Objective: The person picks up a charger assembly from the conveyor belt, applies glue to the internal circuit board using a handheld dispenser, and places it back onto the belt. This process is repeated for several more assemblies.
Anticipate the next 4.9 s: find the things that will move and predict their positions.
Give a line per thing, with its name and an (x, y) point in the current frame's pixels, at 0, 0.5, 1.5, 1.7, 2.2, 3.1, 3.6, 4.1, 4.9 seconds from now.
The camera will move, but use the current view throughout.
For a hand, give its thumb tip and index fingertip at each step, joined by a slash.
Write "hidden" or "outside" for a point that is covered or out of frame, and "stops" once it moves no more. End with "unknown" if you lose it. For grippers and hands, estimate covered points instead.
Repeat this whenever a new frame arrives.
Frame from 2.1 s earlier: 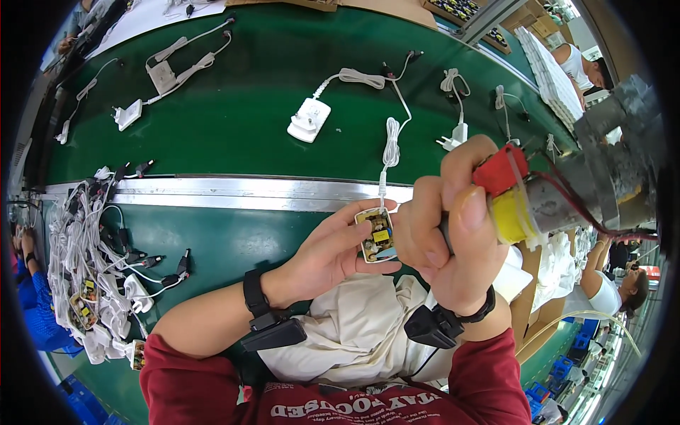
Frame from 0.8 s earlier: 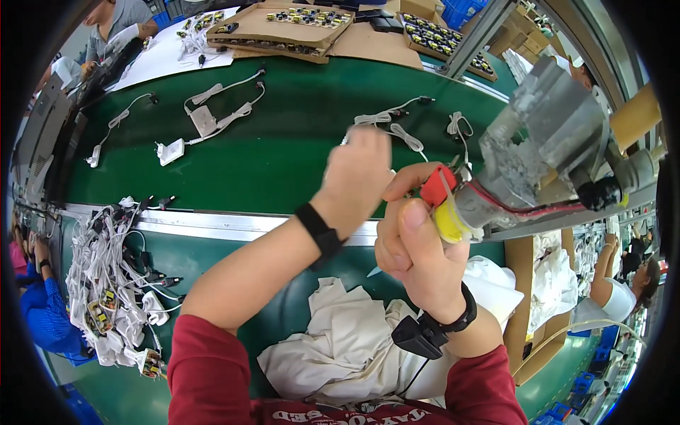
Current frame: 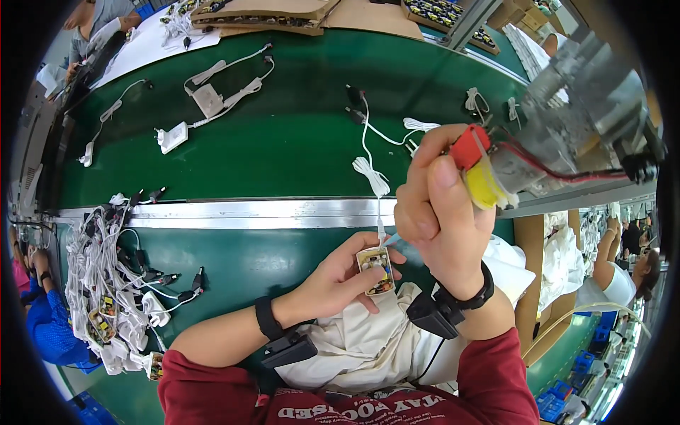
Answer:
glue dispenser with red switch: (494, 178) (471, 187) (455, 219) (451, 224) (442, 232) (525, 236) (520, 196) (485, 195) (467, 227)
white corded charger assembly: (375, 270) (364, 265) (340, 254) (344, 253) (344, 258) (394, 171) stops
white corded charger assembly: (172, 137) (172, 137) (172, 137) (172, 137) (172, 137) (240, 141) (394, 286) (370, 274) (340, 266)
left hand: (381, 271)/(391, 242) (372, 269)/(384, 238) (345, 247)/(362, 223) (346, 245)/(365, 223) (342, 248)/(364, 227) (257, 139)/(242, 117) (381, 259)/(394, 244) (379, 277)/(390, 241) (353, 256)/(366, 227)
right hand: (440, 157)/(422, 155) (412, 172)/(407, 172) (395, 219)/(389, 201) (387, 226)/(383, 205) (385, 226)/(378, 199) (470, 219)/(439, 202) (474, 170)/(447, 166) (432, 174)/(422, 173) (406, 209)/(402, 208)

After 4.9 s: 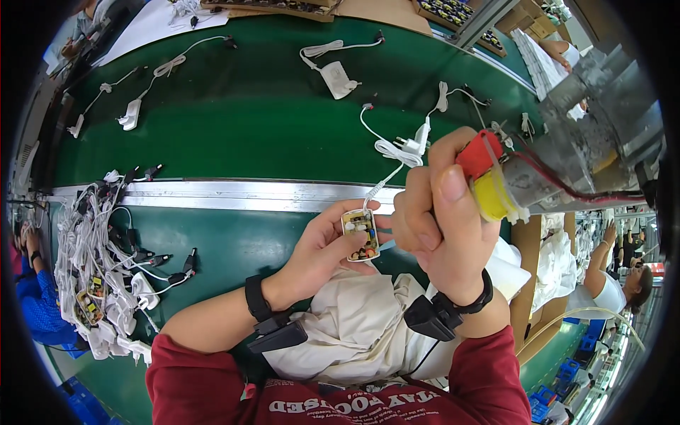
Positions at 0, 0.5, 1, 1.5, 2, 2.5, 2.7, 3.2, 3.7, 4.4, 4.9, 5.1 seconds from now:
glue dispenser with red switch: (504, 191) (487, 207) (500, 204) (573, 244) (578, 232) (574, 230) (577, 196) (533, 159) (524, 157) (500, 173) (484, 175) (492, 180)
white corded charger assembly: (360, 235) (365, 239) (373, 243) (606, 145) hidden hidden hidden hidden hidden hidden hidden hidden
white corded charger assembly: (338, 80) (338, 80) (338, 80) (338, 80) (369, 85) (395, 91) (385, 187) (401, 250) (390, 244) (361, 232) (353, 224) (359, 226)
left hand: (362, 234)/(376, 205) (360, 234)/(378, 207) (364, 234)/(383, 209) (529, 148)/(534, 95) (457, 89)/(436, 74) (388, 97)/(370, 93) (363, 189)/(353, 156) (399, 257)/(409, 225) (392, 256)/(402, 222) (364, 235)/(377, 209) (356, 227)/(371, 201) (361, 227)/(374, 200)
right hand: (447, 165)/(432, 172) (440, 199)/(417, 181) (440, 187)/(416, 177) (543, 239)/(482, 198) (547, 223)/(501, 196) (544, 213)/(507, 197) (545, 167)/(512, 159) (474, 138)/(470, 142) (473, 124)/(456, 133) (445, 160)/(431, 158) (428, 156)/(417, 159) (439, 172)/(426, 168)

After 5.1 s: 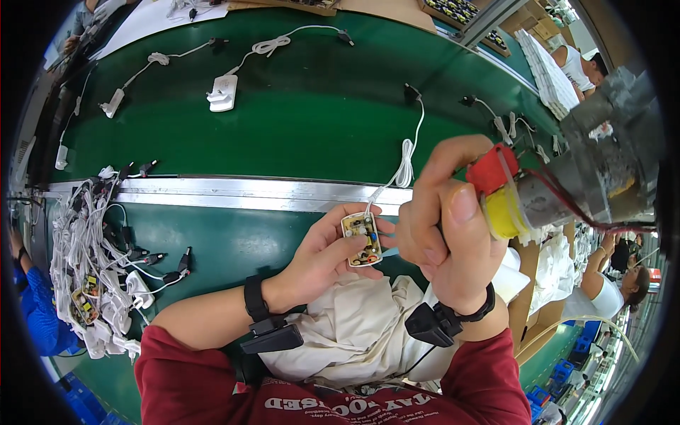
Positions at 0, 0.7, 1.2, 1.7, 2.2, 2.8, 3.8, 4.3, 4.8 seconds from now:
glue dispenser with red switch: (514, 208) (481, 232) (566, 252) (588, 259) (570, 193) (518, 178) (506, 201) (482, 226) (551, 238)
white corded charger assembly: (361, 239) (359, 248) (407, 181) (421, 159) (421, 159) (421, 159) (421, 159) (421, 159) hidden
white corded charger assembly: (223, 92) (223, 92) (223, 92) (341, 204) (425, 285) (388, 251) (354, 236) (353, 243) (382, 247)
left hand: (363, 238)/(376, 208) (348, 236)/(376, 217) (411, 192)/(422, 156) (281, 91)/(259, 78) (406, 269)/(412, 245) (387, 265)/(400, 229) (358, 235)/(372, 206) (347, 228)/(375, 212) (374, 234)/(391, 201)
right hand: (460, 199)/(440, 187) (422, 224)/(410, 202) (535, 232)/(469, 187) (540, 249)/(526, 225) (539, 158)/(503, 145) (470, 152)/(456, 159) (459, 175)/(431, 162) (421, 219)/(410, 199) (516, 216)/(463, 175)

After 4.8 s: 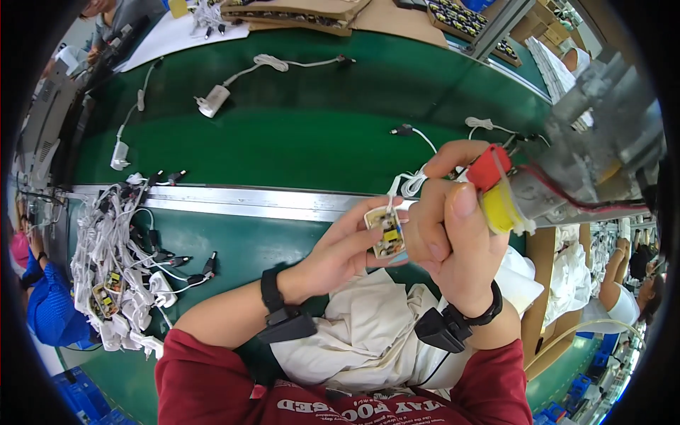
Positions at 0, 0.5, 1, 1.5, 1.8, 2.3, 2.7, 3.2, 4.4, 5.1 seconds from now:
glue dispenser with red switch: (510, 203) (550, 216) (561, 196) (515, 172) (496, 175) (497, 194) (480, 201) (456, 222) (529, 295) (535, 247)
white corded charger assembly: (386, 232) (421, 158) (421, 158) (421, 158) (421, 158) (421, 158) (421, 158) (421, 158) hidden hidden
white corded charger assembly: (212, 101) (212, 101) (377, 180) (398, 254) (388, 250) (373, 242) (366, 242) (365, 247) (354, 168) (354, 168)
white corded charger assembly: (119, 155) (119, 155) (119, 155) (119, 155) (119, 155) (119, 155) (119, 155) (119, 155) (119, 155) (289, 197)
left hand: (381, 225)/(397, 199) (361, 113)/(351, 82) (341, 157)/(366, 153) (400, 262)/(409, 232) (393, 262)/(405, 230) (375, 244)/(388, 220) (368, 242)/(382, 218) (358, 241)/(383, 223) (333, 152)/(309, 106) (283, 157)/(286, 157)
right hand: (467, 182)/(437, 163) (513, 192)/(483, 183) (523, 166)/(499, 166) (476, 146)/(454, 146) (450, 158)/(443, 163) (450, 175)/(435, 173) (434, 188)/(423, 182) (404, 216)/(403, 203) (465, 282)/(427, 241) (490, 224)/(454, 206)

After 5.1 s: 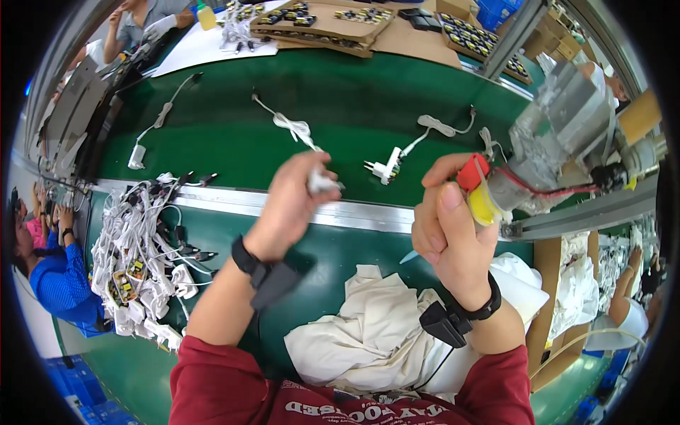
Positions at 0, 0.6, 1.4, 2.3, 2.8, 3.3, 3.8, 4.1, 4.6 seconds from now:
glue dispenser with red switch: (490, 201) (472, 170) (454, 178) (435, 193) (433, 196) (472, 193) (538, 252) (555, 320) (540, 235)
white corded charger assembly: (322, 183) (394, 245) (376, 224) (372, 224) (364, 222) (353, 191) (343, 196) stops
white corded charger assembly: (137, 157) (137, 157) (137, 157) (137, 157) (137, 157) (137, 157) (137, 157) (169, 158) (354, 187)
left hand: (317, 156)/(319, 158) (401, 255)/(411, 228) (381, 232)/(391, 211) (375, 231)/(391, 213) (370, 228)/(391, 214) (382, 199)/(392, 178) (288, 126)/(281, 92) (142, 168)/(136, 154) (348, 184)/(344, 179)
right hand: (449, 181)/(432, 178) (438, 153)/(430, 157) (421, 167)/(415, 166) (402, 188)/(402, 183) (399, 189)/(398, 185) (434, 176)/(417, 170) (485, 230)/(455, 217) (492, 303)/(460, 279) (492, 208)/(465, 203)

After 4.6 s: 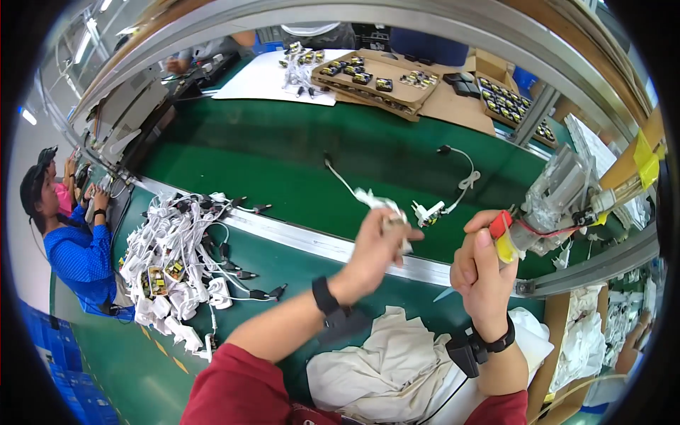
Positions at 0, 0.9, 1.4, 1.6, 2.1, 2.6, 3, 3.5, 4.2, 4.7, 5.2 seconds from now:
glue dispenser with red switch: (512, 243) (496, 207) (496, 210) (487, 215) (486, 215) (477, 221) (494, 223) (482, 249) (420, 290) (426, 296) (440, 291)
white corded charger assembly: (396, 231) (434, 275) (428, 264) (427, 262) (429, 259) (430, 257) (444, 236) (438, 219) (395, 253) stops
white corded charger assembly: hidden hidden hidden hidden hidden hidden hidden hidden (127, 289) (121, 283) (102, 264)
left hand: (403, 221)/(399, 219) (440, 273)/(449, 253) (433, 263)/(441, 246) (429, 259)/(437, 242) (428, 257)/(437, 241) (426, 254)/(438, 245) (450, 247)/(458, 231) (428, 229)/(431, 204) (130, 288)/(121, 277) (126, 279)/(126, 278) (105, 246)/(107, 250)
right hand: (485, 228)/(473, 228) (477, 195)/(473, 199) (478, 198)/(470, 201) (469, 205)/(464, 208) (465, 209)/(458, 210) (459, 213)/(452, 212) (473, 211)/(461, 207) (458, 234)/(444, 231) (395, 271)/(382, 267) (397, 277)/(385, 272) (407, 271)/(395, 269)

